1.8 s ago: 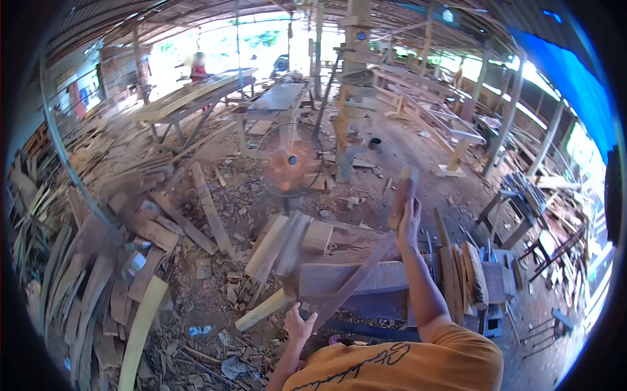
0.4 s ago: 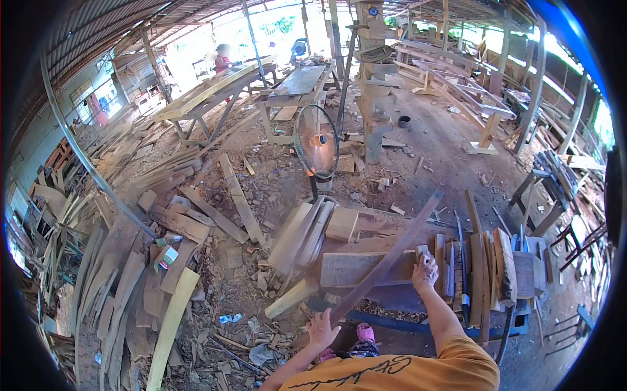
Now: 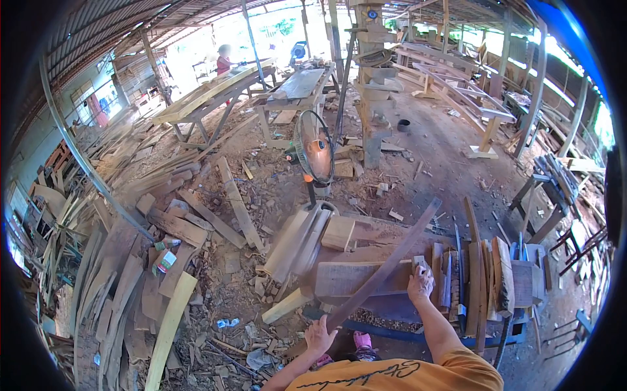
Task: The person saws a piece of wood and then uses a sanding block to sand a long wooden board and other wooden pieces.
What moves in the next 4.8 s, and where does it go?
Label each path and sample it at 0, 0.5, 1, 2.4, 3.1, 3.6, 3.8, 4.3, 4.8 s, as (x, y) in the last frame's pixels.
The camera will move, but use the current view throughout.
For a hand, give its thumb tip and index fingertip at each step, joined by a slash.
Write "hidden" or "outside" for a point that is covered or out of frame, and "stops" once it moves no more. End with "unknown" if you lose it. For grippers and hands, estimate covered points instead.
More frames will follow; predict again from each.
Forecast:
long curved dark wooden board: (374, 280) (371, 289) (368, 295) (363, 295) (383, 299) (382, 294) (379, 298) (384, 294) (381, 287)
wooden sanding block: (418, 273) (418, 272) (406, 205) (410, 284) (383, 298) (418, 265) (399, 268) (429, 238) (401, 254)
left hand: (336, 332)/(325, 316) (327, 336)/(319, 322) (324, 342)/(319, 323) (320, 329)/(316, 313) (339, 334)/(342, 335) (343, 320)/(336, 322) (343, 322)/(333, 324) (342, 322)/(333, 323) (338, 320)/(330, 321)
right hand: (410, 278)/(422, 269) (411, 278)/(421, 269) (399, 213)/(416, 198) (405, 293)/(420, 280) (380, 311)/(395, 296) (413, 274)/(416, 260) (397, 278)/(402, 264) (422, 242)/(429, 230) (402, 262)/(401, 251)

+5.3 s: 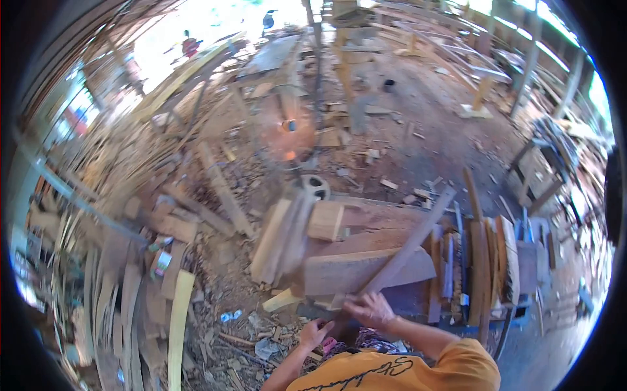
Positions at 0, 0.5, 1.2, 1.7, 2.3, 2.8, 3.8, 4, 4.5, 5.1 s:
long curved dark wooden board: (384, 276) (376, 282) (366, 285) (361, 281) (370, 281) (369, 282) (362, 281) (361, 281) (360, 280) (363, 277)
wooden sanding block: (351, 303) (345, 303) (387, 254) (388, 254) (420, 215) (420, 215) (416, 235) (437, 209) (419, 233) (395, 185)
left hand: (335, 325)/(328, 324) (330, 323)/(325, 324) (323, 328)/(316, 328) (369, 298)/(365, 274) (375, 289)/(377, 267) (380, 282)/(378, 258) (377, 279)/(377, 255) (378, 279)/(380, 257) (377, 278)/(373, 256) (377, 279)/(381, 257)
right hand: (361, 307)/(352, 299) (359, 306)/(352, 295) (386, 263)/(390, 244) (383, 268)/(389, 249) (415, 223)/(423, 206) (416, 224)/(425, 207) (411, 247)/(414, 228) (432, 217)/(441, 204) (411, 245)/(417, 229) (393, 196)/(399, 177)

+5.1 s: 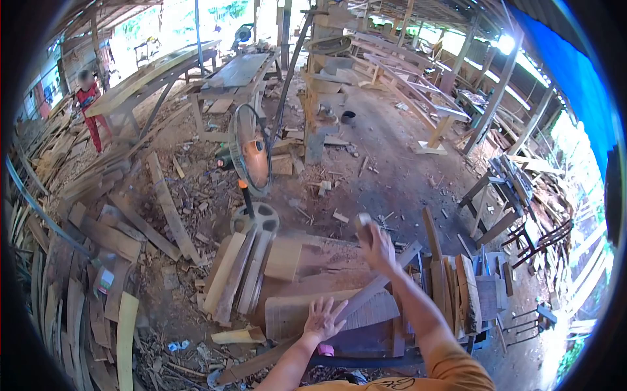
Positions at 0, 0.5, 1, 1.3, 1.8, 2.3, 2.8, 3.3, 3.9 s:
long curved dark wooden board: (328, 321) (327, 320) (326, 321) (323, 325) (323, 324) (319, 327) (336, 315) (338, 315) (342, 311)
wooden sanding block: (365, 231) (334, 122) (326, 114) (360, 115) (369, 287) (396, 262) (410, 248) (415, 245) (418, 238)
right hand: (363, 242)/(370, 223) (334, 123)/(343, 100) (327, 111)/(340, 87) (356, 116)/(367, 97) (363, 299)/(372, 281) (387, 269)/(396, 256) (403, 254)/(411, 243) (408, 256)/(415, 244) (411, 245)/(421, 235)

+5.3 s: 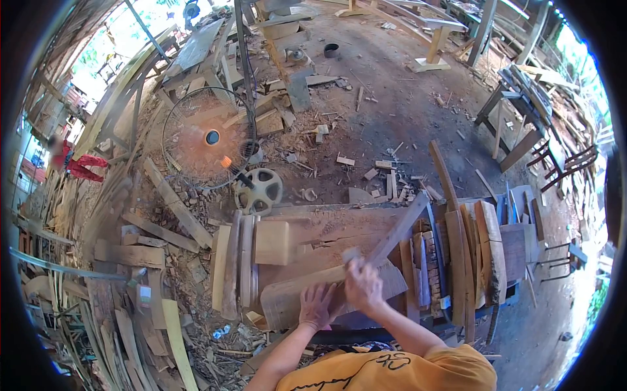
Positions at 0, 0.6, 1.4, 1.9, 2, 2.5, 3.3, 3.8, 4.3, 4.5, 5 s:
wooden sanding block: (354, 264) (339, 271) (428, 188) (429, 190) (424, 198) (429, 190) (356, 258) (346, 272) (442, 202) (412, 269) (413, 319)
left hand: (341, 306)/(335, 284) (341, 308)/(334, 286) (341, 306)/(334, 285) (340, 306)/(334, 286) (340, 307)/(334, 286) (341, 306)/(334, 286) (341, 306)/(334, 285) (341, 307)/(334, 286) (341, 307)/(334, 286) (340, 308)/(333, 287) (298, 337)/(299, 326)
right hand: (358, 273)/(364, 252) (350, 278)/(348, 258) (416, 201)/(425, 188) (419, 201)/(428, 192) (412, 209)/(423, 198) (416, 203)/(426, 191) (364, 267)/(365, 249) (355, 278)/(356, 259) (436, 204)/(448, 196) (407, 273)/(422, 260) (405, 324)/(424, 311)

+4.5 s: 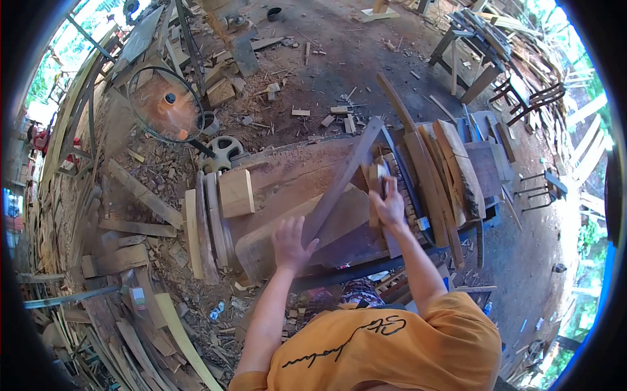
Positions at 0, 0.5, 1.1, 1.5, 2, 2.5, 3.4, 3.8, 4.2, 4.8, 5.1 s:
long curved dark wooden board: (304, 238) (299, 246) (297, 250) (300, 249) (305, 243) (305, 232) (303, 234) (301, 236) (303, 235) stops
wooden sanding block: (377, 188) (391, 239) (373, 266) (363, 269) (331, 245) (369, 138) (370, 142) (330, 184) (359, 147) (338, 176) (381, 116)
left hand: (314, 242)/(301, 219) (281, 284)/(277, 270) (274, 281)/(272, 274) (274, 280)/(267, 270) (287, 276)/(274, 260) (312, 240)/(298, 218) (313, 242)/(303, 219) stops
right hand: (373, 191)/(386, 177) (385, 246)/(401, 229) (367, 276)/(383, 256) (356, 280)/(370, 260) (324, 256)/(336, 234) (357, 152)/(366, 135) (360, 156)/(365, 140) (340, 184)/(344, 161) (352, 157)/(360, 139) (341, 183)/(344, 161) (373, 127)/(380, 115)

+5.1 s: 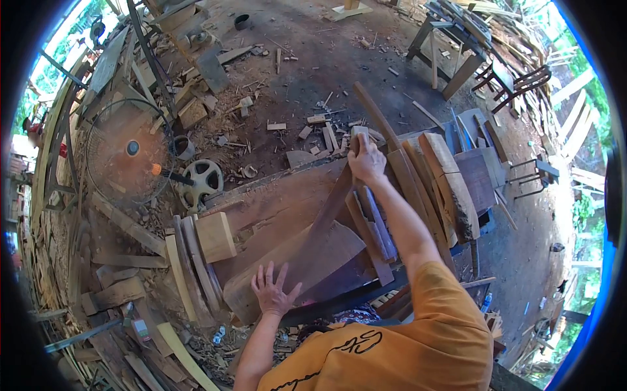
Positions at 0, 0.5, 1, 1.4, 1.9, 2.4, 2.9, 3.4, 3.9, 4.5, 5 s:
long curved dark wooden board: (290, 277) (285, 280) (286, 282) (285, 282) (281, 283) (281, 290) (279, 288) (280, 289) (281, 294) stops
wooden sanding block: (360, 141) (364, 136) (340, 205) (313, 251) (316, 255) (302, 258) (300, 262) (306, 238) (341, 180) (322, 206) (339, 172)
left hand: (299, 285)/(285, 265) (299, 286)/(285, 266) (299, 287)/(284, 269) (299, 287)/(283, 267) (299, 288)/(285, 268) (299, 287)/(283, 266) (299, 287)/(284, 267) (297, 287)/(282, 267) (298, 288)/(282, 267) (297, 287)/(274, 266) (298, 287)/(270, 266)
right hand: (352, 155)/(358, 140) (359, 147)/(365, 134) (346, 213)/(346, 196) (305, 270)/(300, 245) (327, 273)/(306, 262) (308, 253)/(316, 235) (302, 261)/(313, 242) (303, 235)/(318, 216) (332, 182)/(352, 169) (315, 211)/(333, 196) (332, 179)/(347, 164)

